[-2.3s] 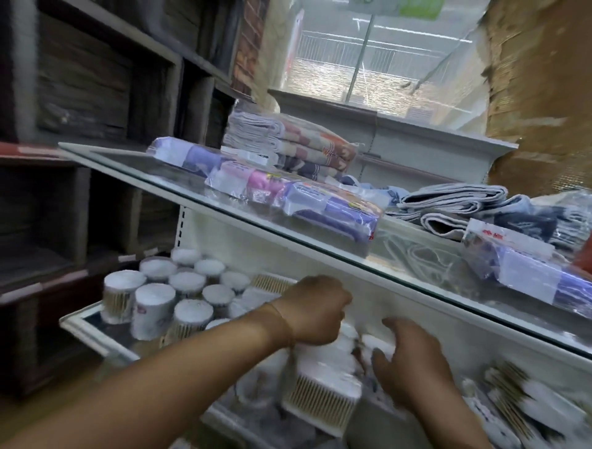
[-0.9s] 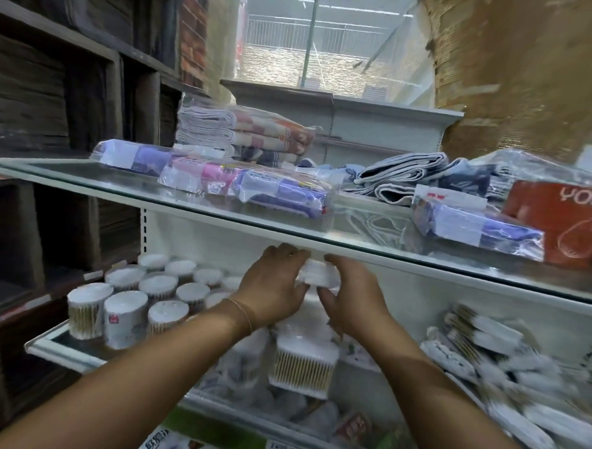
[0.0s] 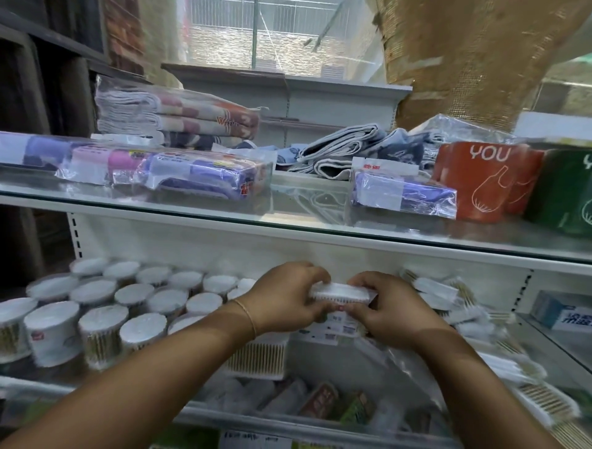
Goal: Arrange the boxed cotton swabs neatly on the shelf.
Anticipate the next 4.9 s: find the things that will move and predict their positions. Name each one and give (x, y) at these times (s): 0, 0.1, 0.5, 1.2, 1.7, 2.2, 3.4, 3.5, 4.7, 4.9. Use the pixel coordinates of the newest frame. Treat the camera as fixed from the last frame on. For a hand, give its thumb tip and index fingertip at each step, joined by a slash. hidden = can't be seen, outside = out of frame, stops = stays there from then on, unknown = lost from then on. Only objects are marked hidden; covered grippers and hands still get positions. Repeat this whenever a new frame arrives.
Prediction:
clear box of cotton swabs: (340, 300) (338, 307) (328, 321) (319, 327) (314, 332) (314, 332) hidden hidden hidden hidden
clear box of cotton swabs: hidden hidden hidden (376, 343) (408, 354) (412, 358) (322, 358) (321, 356) hidden hidden
left hand: (334, 302)/(332, 275) (332, 309)/(330, 283) (318, 329)/(320, 303) (350, 337)/(360, 320) (363, 392)/(370, 372) (405, 360)/(395, 347) (318, 352)/(331, 290) (322, 359)/(327, 286) (331, 359)/(322, 294) (333, 361)/(322, 295)
right hand: (343, 303)/(346, 290) (339, 314)/(343, 297) (326, 332)/(335, 293) (375, 348)/(373, 326) (435, 387)/(424, 360) (427, 360)/(435, 355) (337, 332)/(340, 333) (338, 332)/(336, 321) (321, 326)/(314, 331) (320, 316)/(315, 308)

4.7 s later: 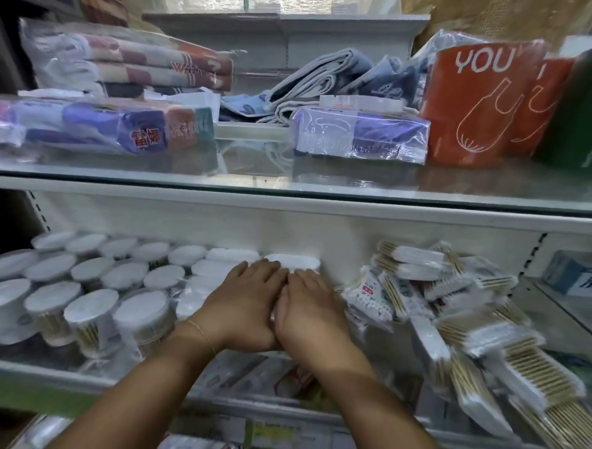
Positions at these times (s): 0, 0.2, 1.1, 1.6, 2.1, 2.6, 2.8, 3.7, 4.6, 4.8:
small bag of cotton swabs: (368, 296) (368, 296) (375, 301) (377, 303) (385, 290) (363, 266) (365, 265) (366, 261) (371, 249) (365, 261)
small bag of cotton swabs: (412, 256) (412, 256) (412, 256) (398, 256) (407, 240) (387, 229) (377, 235) (367, 250) (370, 236) (363, 250)
left hand: (298, 333)/(294, 263) (300, 335)/(294, 264) (331, 341)/(326, 256) (373, 319)/(376, 265) (379, 289)/(373, 262) (367, 271)/(354, 244) (366, 275)/(351, 218) (365, 280)/(353, 247) (371, 276)/(370, 231) (364, 288)/(358, 254)
right hand: (285, 299)/(282, 303) (284, 289)/(288, 278) (319, 273)/(322, 250) (400, 289)/(389, 228) (398, 253)/(400, 220) (378, 247)/(391, 209) (369, 248)/(378, 215) (369, 273)/(363, 235) (376, 256)/(372, 240) (366, 272)/(358, 244)

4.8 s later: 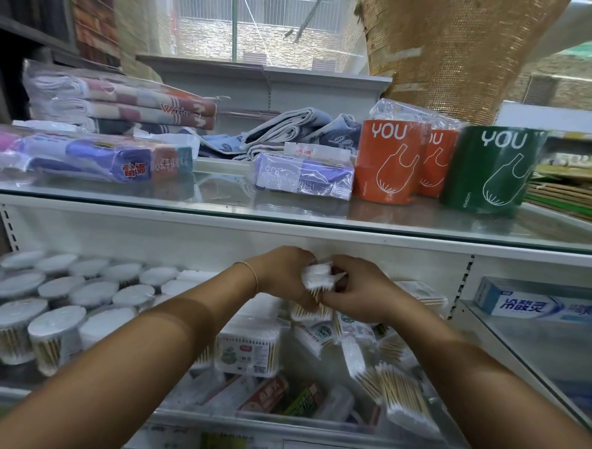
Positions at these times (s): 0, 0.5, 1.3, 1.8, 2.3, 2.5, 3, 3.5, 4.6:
small bag of cotton swabs: (318, 280) (309, 269) (325, 280) (317, 290) (313, 284) (314, 293) (317, 303) hidden hidden
small bag of cotton swabs: (319, 272) (310, 250) (326, 270) (320, 279) (315, 273) (320, 282) hidden hidden hidden
small bag of cotton swabs: (316, 335) (313, 316) (320, 327) (310, 329) (307, 330) (311, 334) (311, 339) (308, 329) (305, 334)
left hand: (319, 306)/(316, 276) (305, 274)/(306, 247) (334, 297)/(327, 268) (312, 307)/(313, 286) (321, 290)/(325, 261) (321, 293)/(328, 277) (326, 344)/(324, 284) (315, 324)/(322, 285) (364, 325)/(354, 256)
right hand: (320, 291)/(315, 267) (317, 321)/(310, 291) (334, 318)/(324, 308) (319, 321)/(317, 314) (325, 316)/(316, 313) (334, 313)/(326, 311) (329, 314)/(334, 307) (327, 315)/(345, 296) (361, 283)/(357, 255)

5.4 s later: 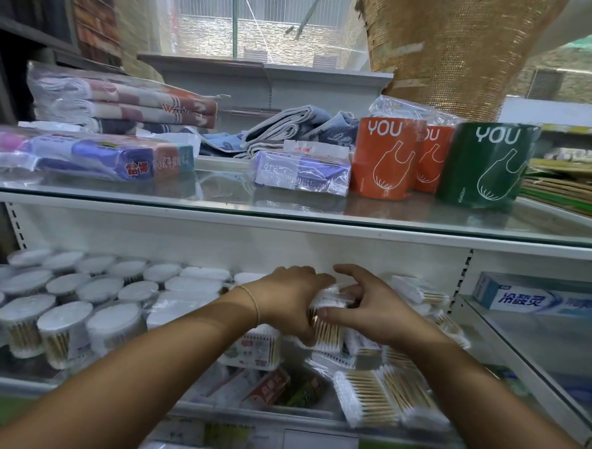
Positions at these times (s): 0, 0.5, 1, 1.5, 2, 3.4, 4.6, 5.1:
small bag of cotton swabs: (328, 322) (314, 340) (308, 342) (310, 343) (310, 343) hidden hidden hidden
small bag of cotton swabs: hidden (348, 331) (339, 336) (348, 315) (359, 289) (307, 363) (304, 377) (302, 370)
left hand: (318, 338)/(339, 278) (302, 325)/(309, 313) (310, 338)/(317, 305) (318, 340)/(318, 282) (315, 343)/(320, 284) (314, 353)/(326, 332) (348, 354)/(350, 291) (367, 332)/(367, 308)
right hand: (318, 313)/(331, 262) (336, 361)/(338, 309) (331, 359)/(332, 322) (348, 320)/(327, 292) (374, 274)/(359, 245) (335, 351)/(322, 337) (390, 286)/(389, 269) (379, 322)/(396, 277)

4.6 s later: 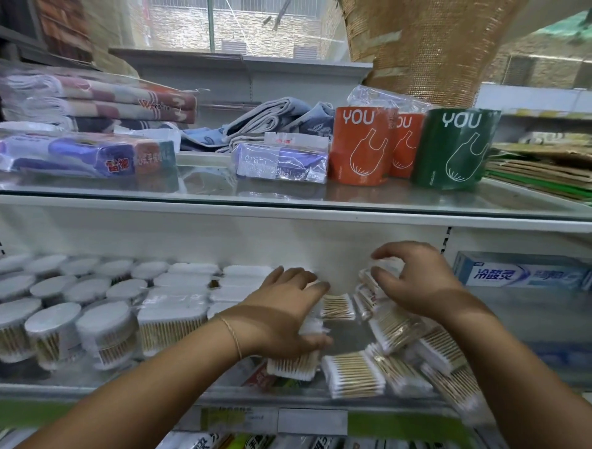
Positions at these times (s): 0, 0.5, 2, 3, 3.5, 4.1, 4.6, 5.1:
small bag of cotton swabs: (381, 276) (376, 276) (382, 260) (387, 254) (391, 257) (390, 255) (348, 263) (357, 271)
small bag of cotton swabs: (337, 307) hidden (362, 300) (362, 296) (341, 296) (346, 304) stops
left hand: (335, 334)/(335, 276) (353, 314)/(352, 292) (342, 296)/(348, 298) (353, 302)/(351, 281) (347, 293)/(334, 283) (338, 316)/(339, 294) (338, 312)/(345, 290) (340, 301)/(347, 262)
right hand: (372, 268)/(370, 253) (364, 304)/(378, 261) (382, 256)/(385, 246) (384, 249)/(395, 239) (388, 247)/(395, 248) (382, 246)/(391, 243) (338, 277)/(336, 261) (347, 279)/(342, 269)

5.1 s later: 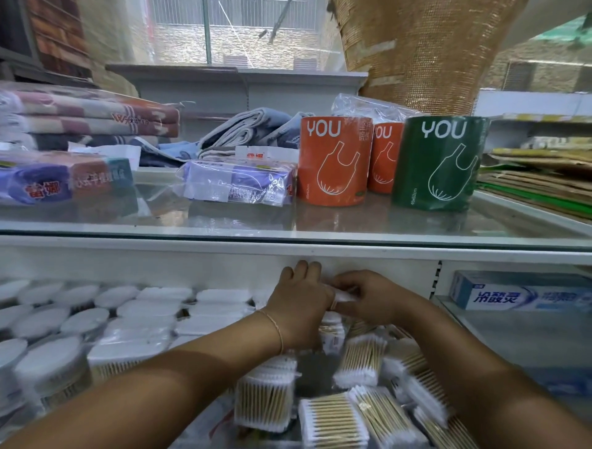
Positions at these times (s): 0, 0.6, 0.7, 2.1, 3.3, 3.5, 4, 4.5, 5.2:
small bag of cotton swabs: (342, 297) (336, 308) (335, 309) hidden hidden hidden hidden hidden hidden
small bag of cotton swabs: (331, 333) (329, 339) (329, 339) (329, 348) hidden hidden hidden hidden hidden
small bag of cotton swabs: (361, 360) (361, 360) (361, 360) (371, 364) (337, 341) (339, 344) (338, 358) (328, 358) (328, 350)
small bag of cotton swabs: (386, 418) (386, 418) (386, 418) (386, 418) (386, 418) (386, 418) (386, 418) (364, 390) (335, 387)
left hand: (323, 331)/(332, 285) (326, 337)/(322, 308) (318, 336)/(328, 301) (311, 351)/(335, 303) (346, 374)/(347, 300) (345, 372)/(348, 301) (344, 369)/(347, 303) (348, 320)/(338, 316) (329, 327)/(321, 328)
right hand: (332, 305)/(327, 292) (347, 284)/(339, 286) (358, 293)/(347, 297) (375, 374)/(361, 342) (329, 358)/(346, 339) (332, 356)/(344, 343) outside/(352, 396) (367, 428)/(342, 382) (312, 438)/(313, 367)

